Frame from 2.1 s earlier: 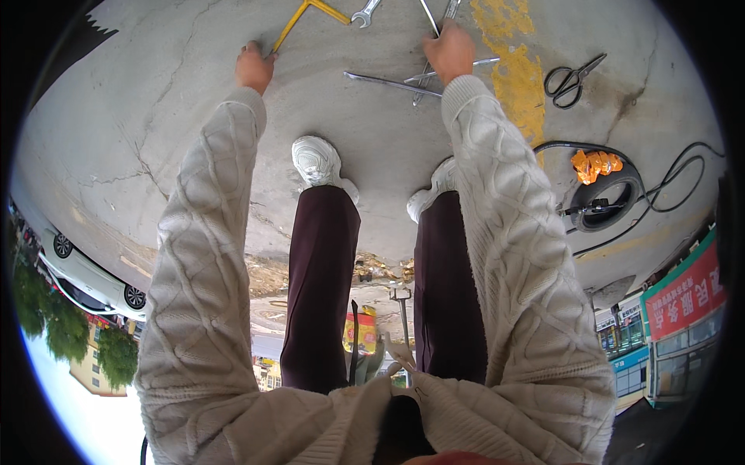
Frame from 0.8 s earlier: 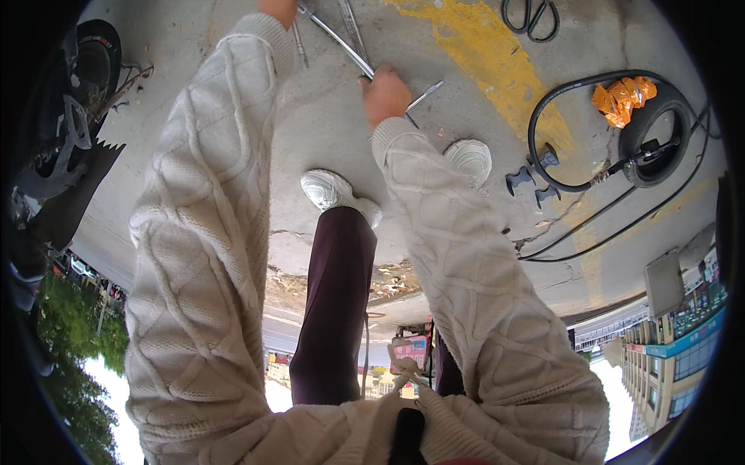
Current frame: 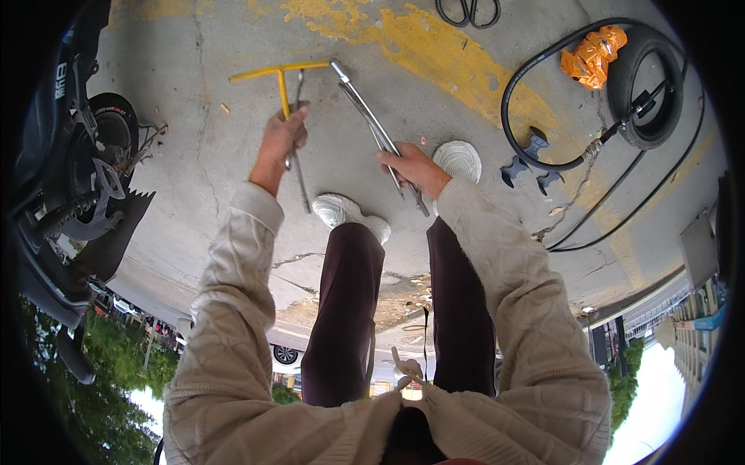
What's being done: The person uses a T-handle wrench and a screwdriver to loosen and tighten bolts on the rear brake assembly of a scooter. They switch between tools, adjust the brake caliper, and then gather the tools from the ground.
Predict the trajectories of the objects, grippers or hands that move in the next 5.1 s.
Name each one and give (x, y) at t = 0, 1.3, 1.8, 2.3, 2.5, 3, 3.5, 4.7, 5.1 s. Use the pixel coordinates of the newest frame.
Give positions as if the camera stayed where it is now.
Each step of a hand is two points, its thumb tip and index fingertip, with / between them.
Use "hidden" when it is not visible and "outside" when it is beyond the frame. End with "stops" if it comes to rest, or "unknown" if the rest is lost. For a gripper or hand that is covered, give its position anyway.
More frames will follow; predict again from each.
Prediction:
yellow T-handle wrench: (282, 84) (248, 207) (250, 217) (261, 214) (257, 214) (263, 212) (281, 206) hidden hidden
silver T-handle socket wrench: (371, 120) (276, 239) (277, 242) (281, 237) (280, 241) (279, 236) (297, 242) hidden hidden
flat steel tire lever: (375, 134) (204, 226) (210, 229) (243, 235) (251, 241) (268, 245) (300, 260) hidden hidden
large black scissors: (469, 8) outside outside (337, 35) (319, 54) (302, 241) (331, 277) hidden hidden
left hand: (303, 108)/(304, 107) (297, 234)/(298, 241) (296, 234)/(296, 240) (305, 239)/(305, 242) (303, 240)/(302, 241) (308, 242)/(317, 233) (323, 250)/(332, 241) unknown
right hand: (380, 159)/(384, 163) outside outside (327, 23)/(336, 10) (318, 49)/(330, 34) (309, 252)/(318, 222) (360, 279)/(362, 250) unknown

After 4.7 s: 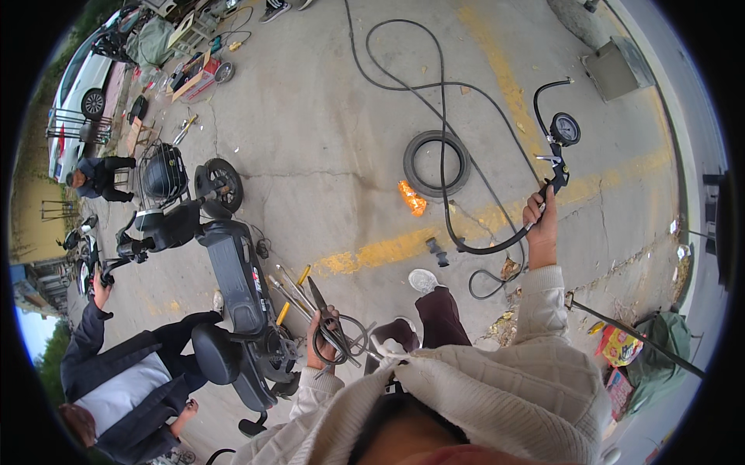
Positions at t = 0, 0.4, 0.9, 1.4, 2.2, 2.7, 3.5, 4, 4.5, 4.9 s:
yellow T-handle wrench: (293, 295) (221, 259) (185, 168) (168, 67) outside outside outside outside stops
silver T-handle socket wrench: (300, 307) (232, 268) (199, 165) (179, 59) outside outside outside outside stops
flat steel tire lever: (303, 296) (223, 254) (184, 152) (199, 21) outside outside hidden hidden hidden outside
large black scissors: (329, 324) (262, 275) (221, 161) (192, 63) outside outside outside outside outside outside
tire inflator gun with gauge and hose: (559, 157) (623, 125) (520, 54) outside outside outside outside hidden outside outside
left hand: (313, 312)/(325, 309) (245, 262)/(256, 260) (207, 157)/(213, 157) (181, 61)/(184, 62) outside outside outside outside stops
right hand: (551, 186)/(541, 182) (607, 152)/(606, 151) (520, 72)/(526, 74) outside outside outside unknown

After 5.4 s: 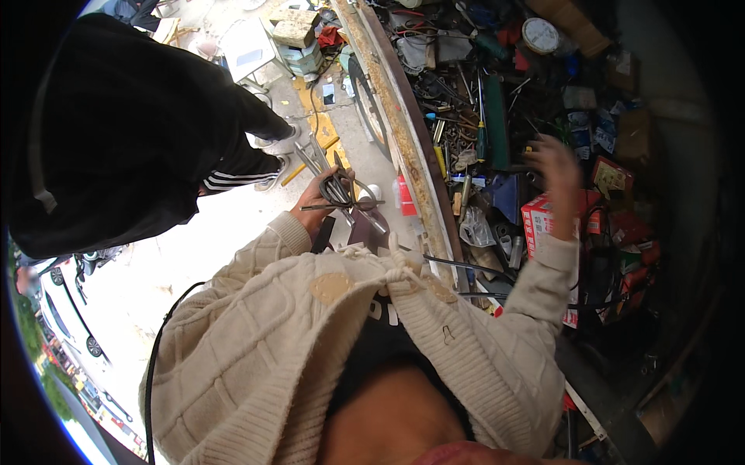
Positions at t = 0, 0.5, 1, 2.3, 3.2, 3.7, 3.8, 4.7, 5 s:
yellow T-handle wrench: (310, 162) (284, 202) (309, 181) (463, 112) (460, 112) (460, 112) hidden hidden hidden
silver T-handle socket wrench: (324, 180) (298, 212) (319, 199) (463, 133) (457, 133) (457, 133) (457, 133) hidden hidden
flat steel tire lever: (326, 166) (303, 199) (330, 186) (472, 124) (465, 129) (465, 129) hidden hidden hidden
large black scissors: (346, 189) (319, 217) (343, 221) (470, 150) hidden hidden hidden hidden hidden
left hand: (336, 165)/(345, 169) (318, 202)/(326, 205) (344, 203)/(351, 207) (387, 142)/(394, 158) (367, 141)/(396, 144) (332, 147)/(368, 141) (304, 159)/(336, 149) (220, 340)/(223, 331) (248, 356)/(250, 349)
right hand: (544, 158)/(541, 145) (317, 228)/(323, 208) (334, 238)/(355, 203) (458, 156)/(477, 138) (386, 168)/(393, 148) (358, 174)/(364, 160) (341, 184)/(346, 169) (220, 267)/(222, 265) (207, 253)/(209, 253)

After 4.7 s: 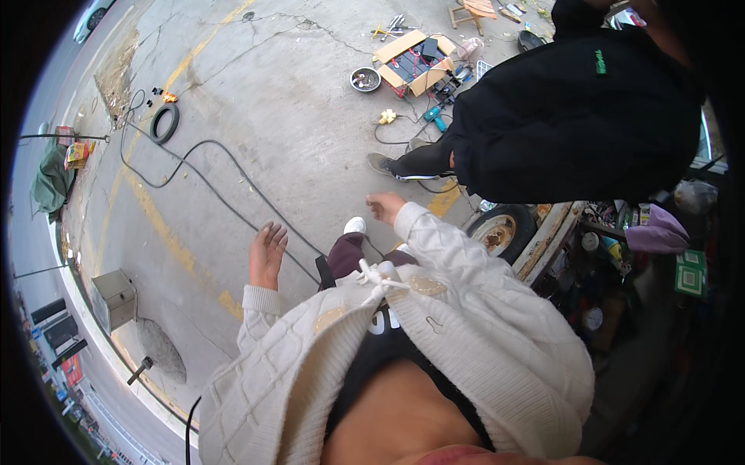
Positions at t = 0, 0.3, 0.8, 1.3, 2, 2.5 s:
left hand: (267, 229)/(274, 223) (254, 267)/(260, 262) (230, 211)/(237, 208) (214, 130)/(221, 132) (130, 104)/(135, 106) unknown
right hand: (367, 196)/(368, 197) (351, 161)/(353, 163) (351, 121)/(352, 122) (362, 62)/(363, 65) (342, 31)/(342, 32) outside

